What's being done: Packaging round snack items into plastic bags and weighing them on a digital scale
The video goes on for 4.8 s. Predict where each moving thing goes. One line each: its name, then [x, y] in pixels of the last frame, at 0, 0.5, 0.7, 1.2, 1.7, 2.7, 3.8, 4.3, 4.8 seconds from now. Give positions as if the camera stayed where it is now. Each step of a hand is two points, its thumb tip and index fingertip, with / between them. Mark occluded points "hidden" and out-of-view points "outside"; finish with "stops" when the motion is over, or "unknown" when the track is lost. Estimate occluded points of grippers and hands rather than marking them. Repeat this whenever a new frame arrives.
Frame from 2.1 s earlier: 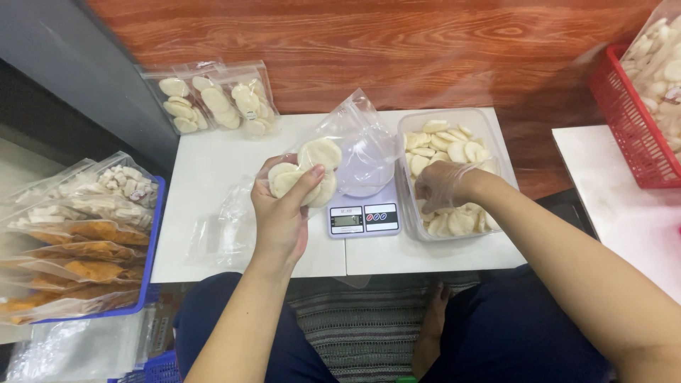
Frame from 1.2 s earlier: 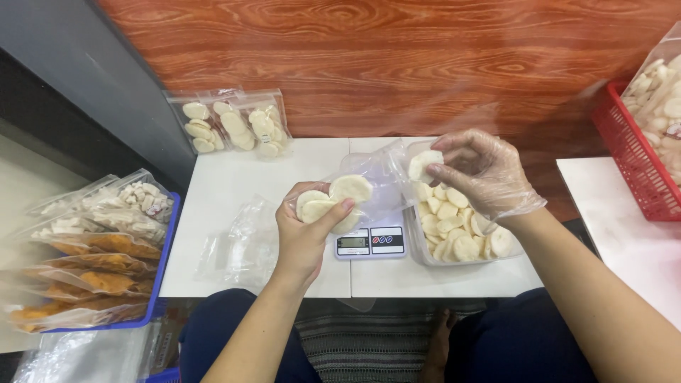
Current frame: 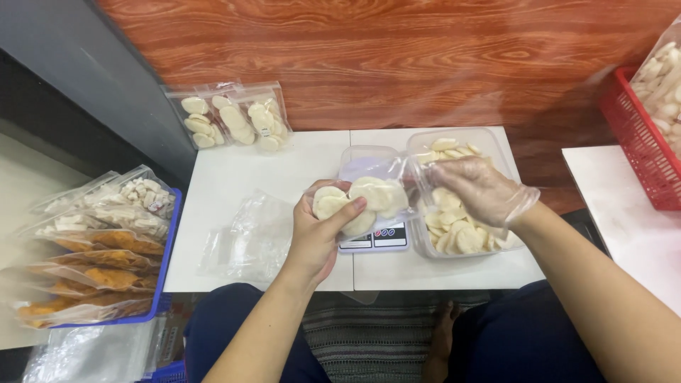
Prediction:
clear zip bag of round white slices: [369, 201] [371, 199] [365, 192] [403, 135] [374, 183] [381, 183] [377, 184] [384, 147] [362, 215]
left hand: [366, 200]/[348, 187] [368, 199]/[354, 189] [356, 193]/[345, 185] [337, 185]/[312, 165] [358, 202]/[353, 186] [346, 255]/[327, 226] [354, 267]/[342, 232] [366, 211]/[345, 169] [378, 231]/[348, 167]
right hand: [429, 171]/[419, 191] [406, 192]/[398, 181] [411, 181]/[404, 180] [438, 123]/[443, 105] [389, 174]/[385, 171] [430, 144]/[426, 145] [391, 219]/[379, 174] [412, 164]/[405, 151] [415, 175]/[388, 181]

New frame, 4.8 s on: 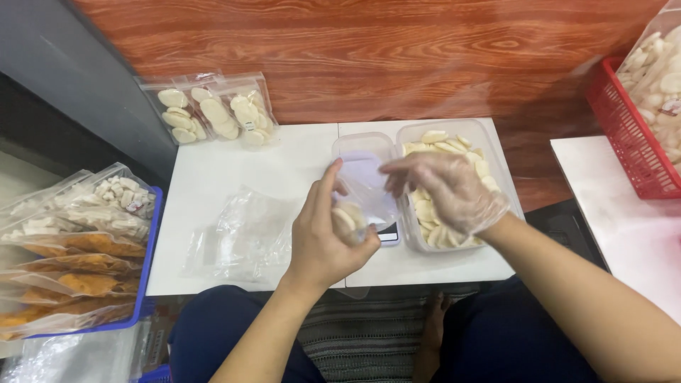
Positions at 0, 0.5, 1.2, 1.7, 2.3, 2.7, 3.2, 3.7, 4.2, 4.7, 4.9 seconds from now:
clear zip bag of round white slices: [353, 211] [337, 211] [338, 214] [355, 218] [363, 228] [371, 232] [341, 225] [339, 226] [361, 151] [364, 169] [357, 180]
left hand: [370, 227]/[338, 161] [367, 227]/[338, 169] [356, 217]/[337, 178] [378, 224]/[355, 182] [382, 233]/[366, 191] [386, 247]/[378, 205] [368, 236]/[344, 190] [364, 237]/[343, 201] [351, 221]/[296, 141] [337, 229]/[312, 179] [333, 224]/[301, 169]
right hand: [408, 168]/[380, 174] [435, 222]/[420, 213] [449, 205]/[436, 209] [388, 195]/[396, 178] [373, 227]/[377, 219] [367, 241]/[365, 235] [361, 239]/[344, 218] [353, 232]/[338, 230] [400, 131]/[402, 117] [378, 164]/[376, 166] [372, 186]/[377, 189]

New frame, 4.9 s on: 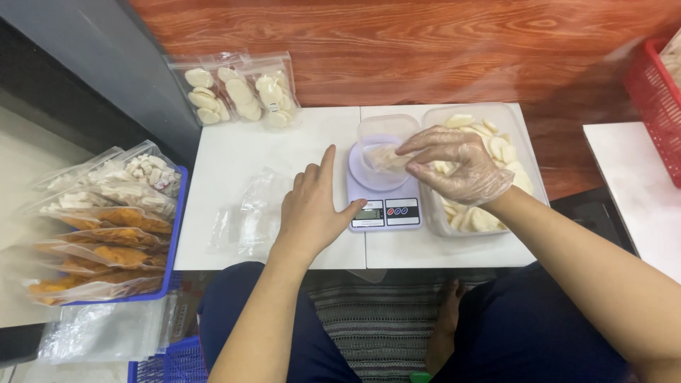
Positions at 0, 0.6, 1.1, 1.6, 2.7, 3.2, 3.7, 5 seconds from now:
clear zip bag of round white slices: [388, 160] [393, 159] [392, 160] [391, 160] [371, 179] [379, 188] [390, 208] [393, 224]
round white snack slice: hidden hidden hidden hidden hidden [446, 141] [434, 170] hidden
left hand: [360, 204]/[330, 148] [357, 206]/[333, 148] [361, 207]/[339, 154] [362, 207]/[344, 158] [396, 194]/[370, 173] [396, 214]/[381, 185] [405, 238]/[390, 202] [398, 195]/[395, 212]
right hand: [403, 166]/[408, 170] [419, 149]/[422, 158] [416, 144]/[414, 148] [400, 173]/[393, 152] [476, 199]/[455, 174] [455, 151]/[453, 145] [445, 174]/[437, 177] [424, 200]/[419, 198]

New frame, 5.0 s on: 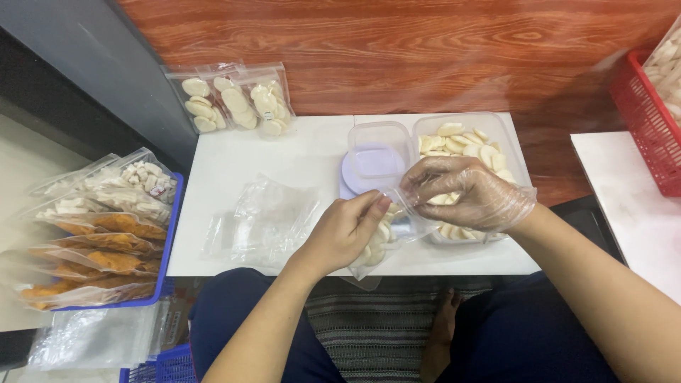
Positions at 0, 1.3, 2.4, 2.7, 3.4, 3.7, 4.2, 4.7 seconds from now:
clear zip bag of round white slices: [381, 232] [379, 220] [355, 225] [355, 229] [382, 148] [395, 131] [381, 166] [379, 167]
left hand: [386, 204]/[384, 220] [375, 198]/[375, 214] [391, 223]/[362, 205] [392, 212]/[373, 191] [325, 169]/[320, 155] [334, 170]/[327, 158] [343, 173]/[331, 161] [340, 173]/[331, 161]
right hand: [411, 209]/[406, 207] [383, 221]/[396, 220] [384, 197]/[380, 207] [380, 188]/[380, 201] [419, 132]/[419, 123] [423, 122]/[423, 118] [411, 155]/[409, 167] [396, 179]/[396, 154]

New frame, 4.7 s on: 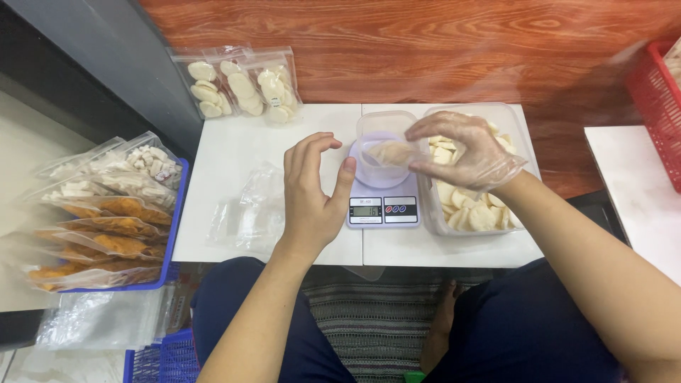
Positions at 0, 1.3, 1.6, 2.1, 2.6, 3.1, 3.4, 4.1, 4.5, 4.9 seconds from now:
clear zip bag of round white slices: [389, 154] [382, 244] [394, 243] [380, 230] [381, 237] [387, 193] [393, 199] [400, 188] [398, 205] [355, 238]
left hand: [351, 160]/[341, 147] [389, 189]/[383, 204] [384, 189]/[388, 202] [370, 180]/[369, 193] [378, 185]/[379, 200] [399, 182]/[400, 176] [417, 199]/[407, 194] [399, 176]/[415, 202] [394, 180]/[396, 174] [359, 195]/[363, 201]
right hand: [407, 167]/[407, 141] [392, 197]/[392, 200] [395, 194]/[398, 201] [395, 188]/[404, 197] [399, 193]/[414, 209] [408, 147]/[414, 177] [409, 150]/[414, 186] [421, 147]/[422, 175] [414, 171]/[419, 190] [375, 202]/[384, 210]

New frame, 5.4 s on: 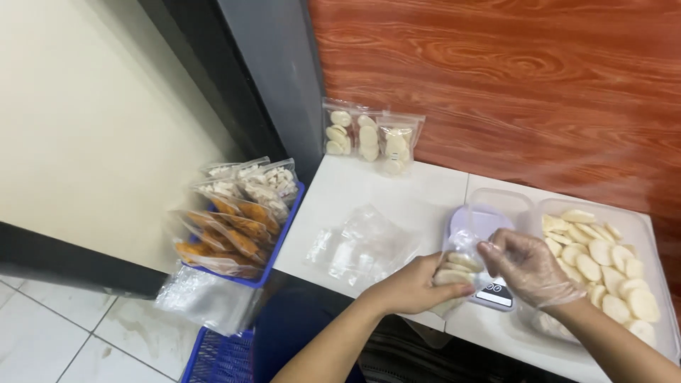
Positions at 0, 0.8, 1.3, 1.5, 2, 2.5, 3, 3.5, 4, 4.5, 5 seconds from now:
clear zip bag of round white slices: [460, 271] [354, 126] [338, 141] [338, 141] [337, 141] [335, 141] [336, 142] [335, 141] [325, 136] [327, 142] [327, 142]
left hand: [472, 291]/[470, 271] [393, 221]/[388, 211] [403, 233]/[397, 216] [405, 236]/[397, 216] [403, 236]/[397, 217] [402, 241]/[396, 216] [402, 240]/[396, 214] [401, 238]/[394, 215] [363, 170]/[359, 165] [330, 167]/[328, 170] [368, 185]/[364, 187]
right hand: [482, 246]/[494, 270] [358, 100]/[362, 97] [344, 126]/[349, 121] [343, 129]/[350, 121] [344, 132]/[350, 123] [338, 127]/[344, 116] [340, 129]/[349, 127] [335, 125]/[342, 115] [333, 125]/[333, 120] [372, 269]/[377, 251] [390, 266]/[392, 258]

